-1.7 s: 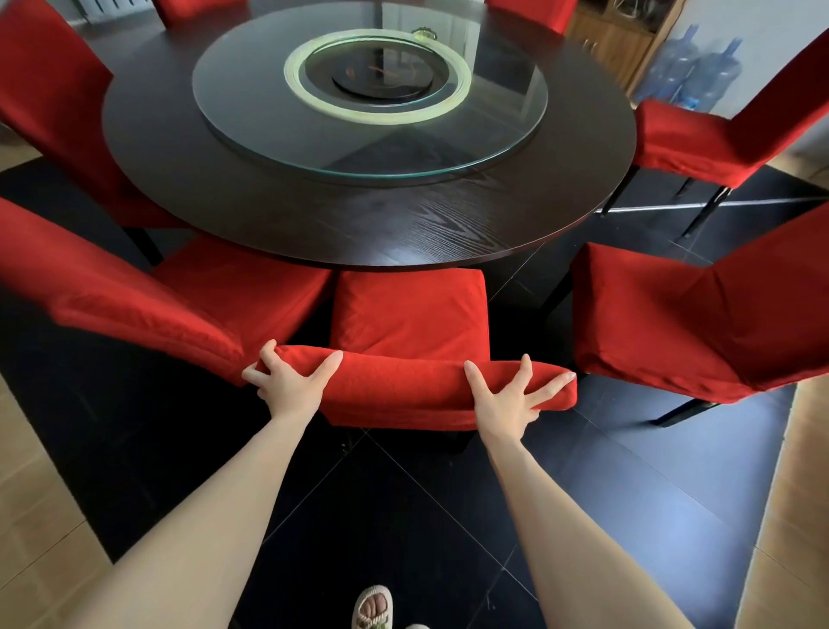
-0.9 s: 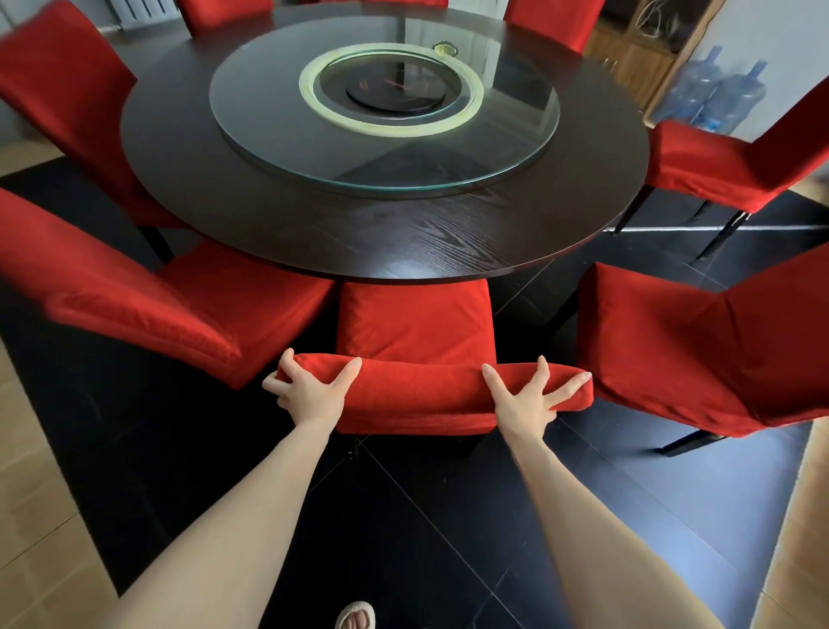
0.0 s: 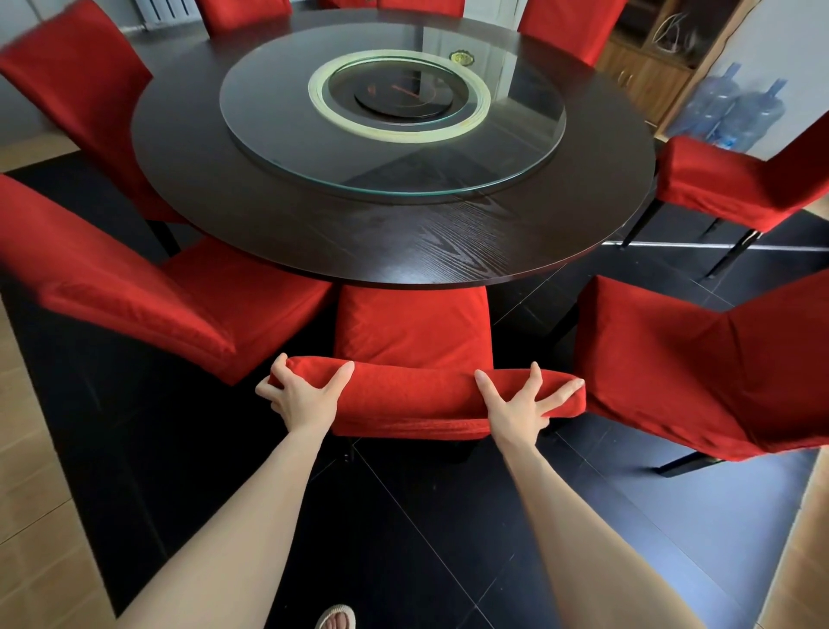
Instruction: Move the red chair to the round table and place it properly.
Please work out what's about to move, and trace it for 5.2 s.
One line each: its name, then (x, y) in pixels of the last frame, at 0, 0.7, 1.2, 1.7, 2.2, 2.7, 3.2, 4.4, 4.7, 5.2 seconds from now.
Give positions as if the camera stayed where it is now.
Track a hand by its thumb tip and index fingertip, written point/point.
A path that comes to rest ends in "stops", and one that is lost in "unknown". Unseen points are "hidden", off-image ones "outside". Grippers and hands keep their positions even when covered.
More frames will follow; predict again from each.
red covered dining chair: (417, 379) (414, 379) (539, 358) stops
red covered dining chair: (719, 368) (719, 368) (719, 368) (719, 368) (719, 368) (719, 368) (719, 368) (719, 368) (719, 368) (694, 356)
left hand: (350, 363)/(286, 354) (350, 357)/(285, 344) (468, 312)/(415, 281) outside/(792, 254) outside outside outside outside outside outside
right hand: (475, 369)/(532, 360) (491, 371)/(545, 365) (624, 356)/(681, 369) outside outside unknown

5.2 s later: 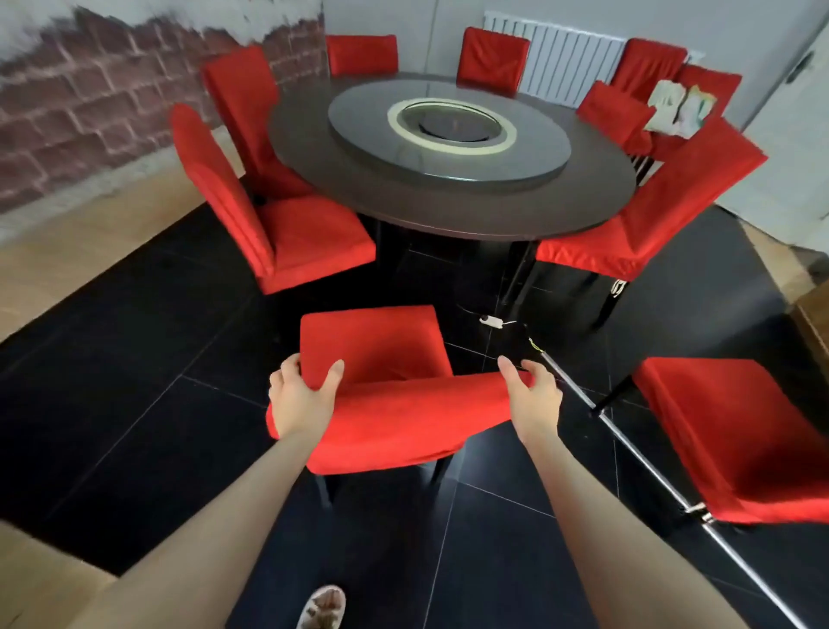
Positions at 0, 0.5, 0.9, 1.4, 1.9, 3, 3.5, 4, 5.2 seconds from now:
red covered dining chair: (395, 399) (390, 405) (387, 408) (389, 408) (393, 400) (395, 368) (400, 349) (401, 340) (399, 336)
left hand: (338, 358)/(297, 352) (340, 391)/(288, 386) (342, 380)/(289, 383) (344, 384)/(292, 385) (341, 364)/(291, 355) (326, 294)/(290, 284) (338, 268)/(303, 259) (341, 255)/(309, 247) (332, 247)/(303, 238)
right hand: (504, 354)/(521, 357) (490, 364)/(514, 359) (480, 367)/(503, 365) (483, 370)/(502, 368) (479, 369)/(501, 371) (442, 326)/(470, 335) (446, 298)/(471, 308) (446, 287)/(468, 296) (435, 281)/(458, 292)

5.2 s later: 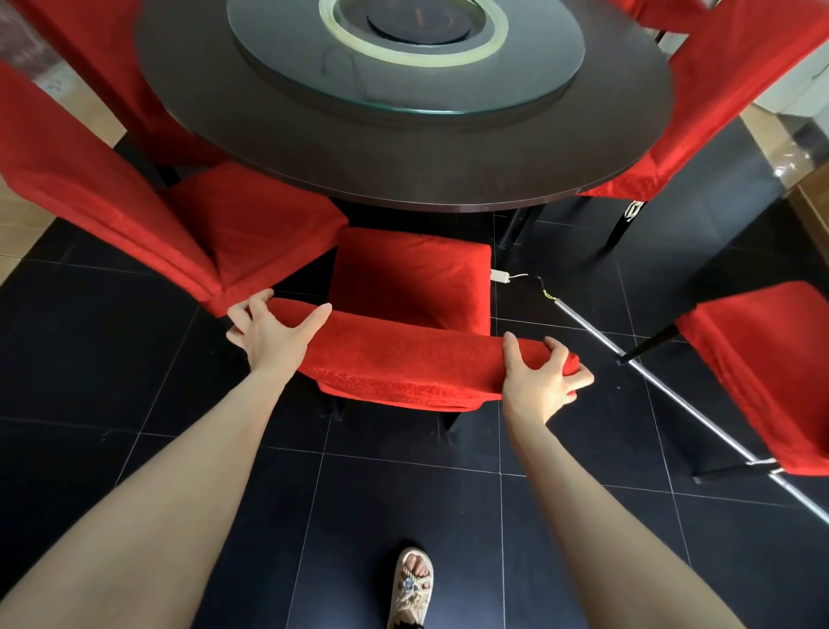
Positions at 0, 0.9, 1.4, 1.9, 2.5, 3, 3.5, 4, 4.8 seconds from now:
red covered dining chair: (409, 337) (423, 303) (430, 296) (432, 299) (443, 284) (456, 282) (458, 283) (464, 281) (465, 285)
left hand: (327, 304)/(271, 290) (344, 297)/(293, 290) (367, 291)/(312, 284) (366, 300)/(312, 290) (372, 274)/(315, 265) (380, 273)/(325, 266) (379, 273)/(325, 266) (395, 275)/(341, 271) (397, 277)/(344, 274)
right hand: (507, 332)/(538, 337) (521, 305)/(548, 312) (539, 294)/(559, 300) (542, 310)/(561, 314) (541, 284)/(562, 293) (550, 279)/(570, 286) (552, 279)/(569, 286) (564, 274)/(580, 281) (565, 276)/(580, 283)

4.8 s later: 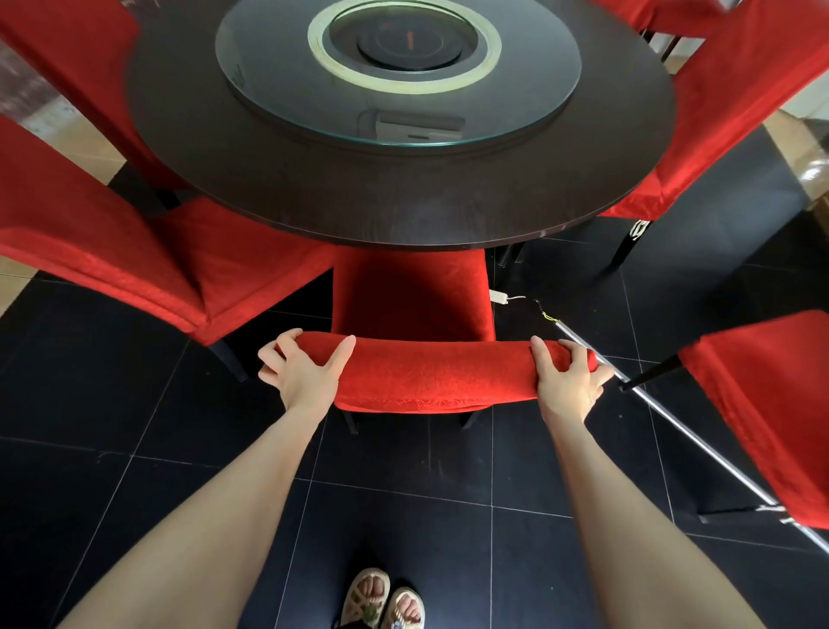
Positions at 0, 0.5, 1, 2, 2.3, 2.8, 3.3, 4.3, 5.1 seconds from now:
red covered dining chair: (775, 409) (775, 409) (775, 409) (775, 409) (775, 409) (775, 409) (775, 409) (775, 409) outside
left hand: (352, 338)/(300, 332) (350, 342)/(298, 332) (450, 273)/(403, 255) unknown
right hand: (532, 336)/(552, 341) (535, 342)/(561, 340) (674, 306)/(694, 311) unknown

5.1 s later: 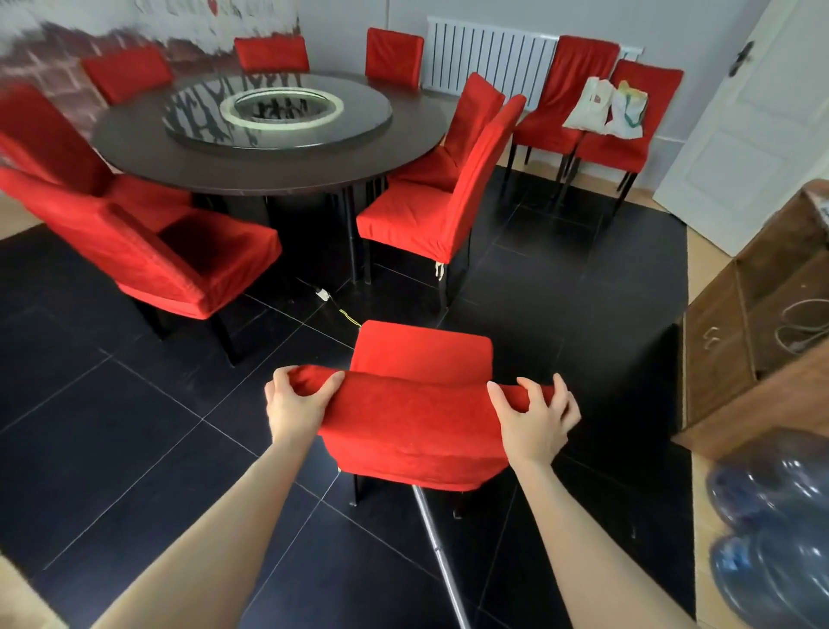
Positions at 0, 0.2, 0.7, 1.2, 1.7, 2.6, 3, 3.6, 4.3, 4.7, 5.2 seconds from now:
red covered dining chair: (417, 412) (418, 411) (413, 423) (412, 428) (412, 428) (395, 380) (390, 373) (375, 337) (359, 296) (357, 274) (359, 274)
left hand: (340, 368)/(301, 364) (340, 369)/(301, 370) (343, 402)/(302, 416) (355, 428)/(309, 448) (378, 423)/(294, 439) (346, 301)/(281, 313) (344, 327)/(285, 341) (328, 272)/(270, 288) (315, 217)/(266, 230) (314, 185)/(267, 198) (324, 186)/(280, 198)
right hand: (490, 382)/(515, 378) (491, 384)/(511, 382) (501, 392)/(517, 389) (514, 393)/(529, 382) (514, 391)/(554, 363) (474, 281)/(505, 269) (463, 295)/(492, 282) (430, 251)/(458, 241) (403, 200)/(426, 196) (394, 170)/(416, 167) (402, 167)/(421, 164)

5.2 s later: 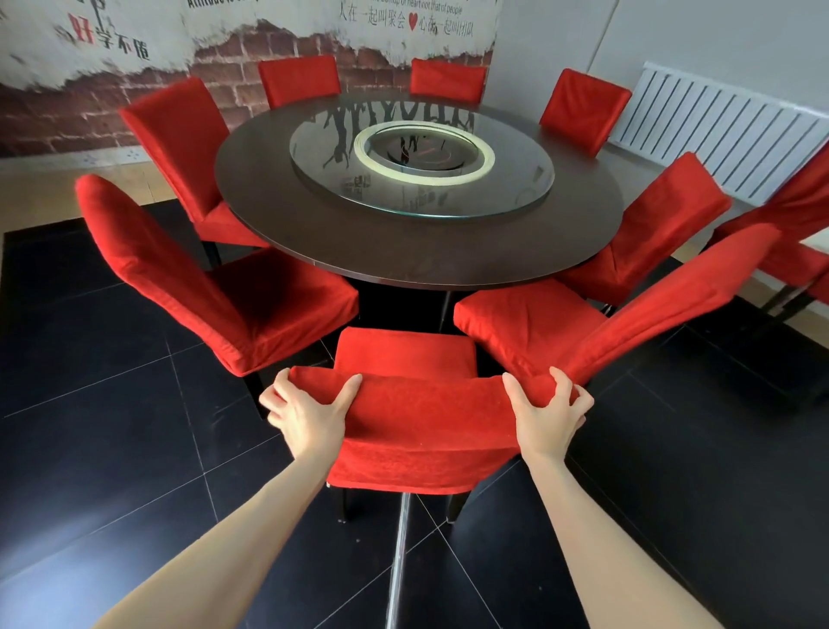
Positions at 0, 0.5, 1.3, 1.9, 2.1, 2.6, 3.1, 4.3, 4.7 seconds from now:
red covered dining chair: (414, 415) (423, 414) (415, 379) (403, 355) (400, 355) (396, 358) (396, 351) (384, 348) (397, 345)
left hand: (358, 374)/(287, 368) (374, 383)/(304, 375) (344, 336)/(292, 340) (331, 311)/(283, 315) (326, 309)/(277, 319) (326, 320)/(281, 332) (330, 308)/(290, 316) (319, 315)/(285, 331) (345, 314)/(309, 325)
right hand: (508, 373)/(547, 367) (520, 385)/(558, 382) (485, 353)/(524, 347) (466, 332)/(500, 328) (462, 332)/(496, 329) (467, 333)/(498, 329) (467, 324)/(498, 322) (462, 329)/(494, 324) (484, 316)/(512, 312)

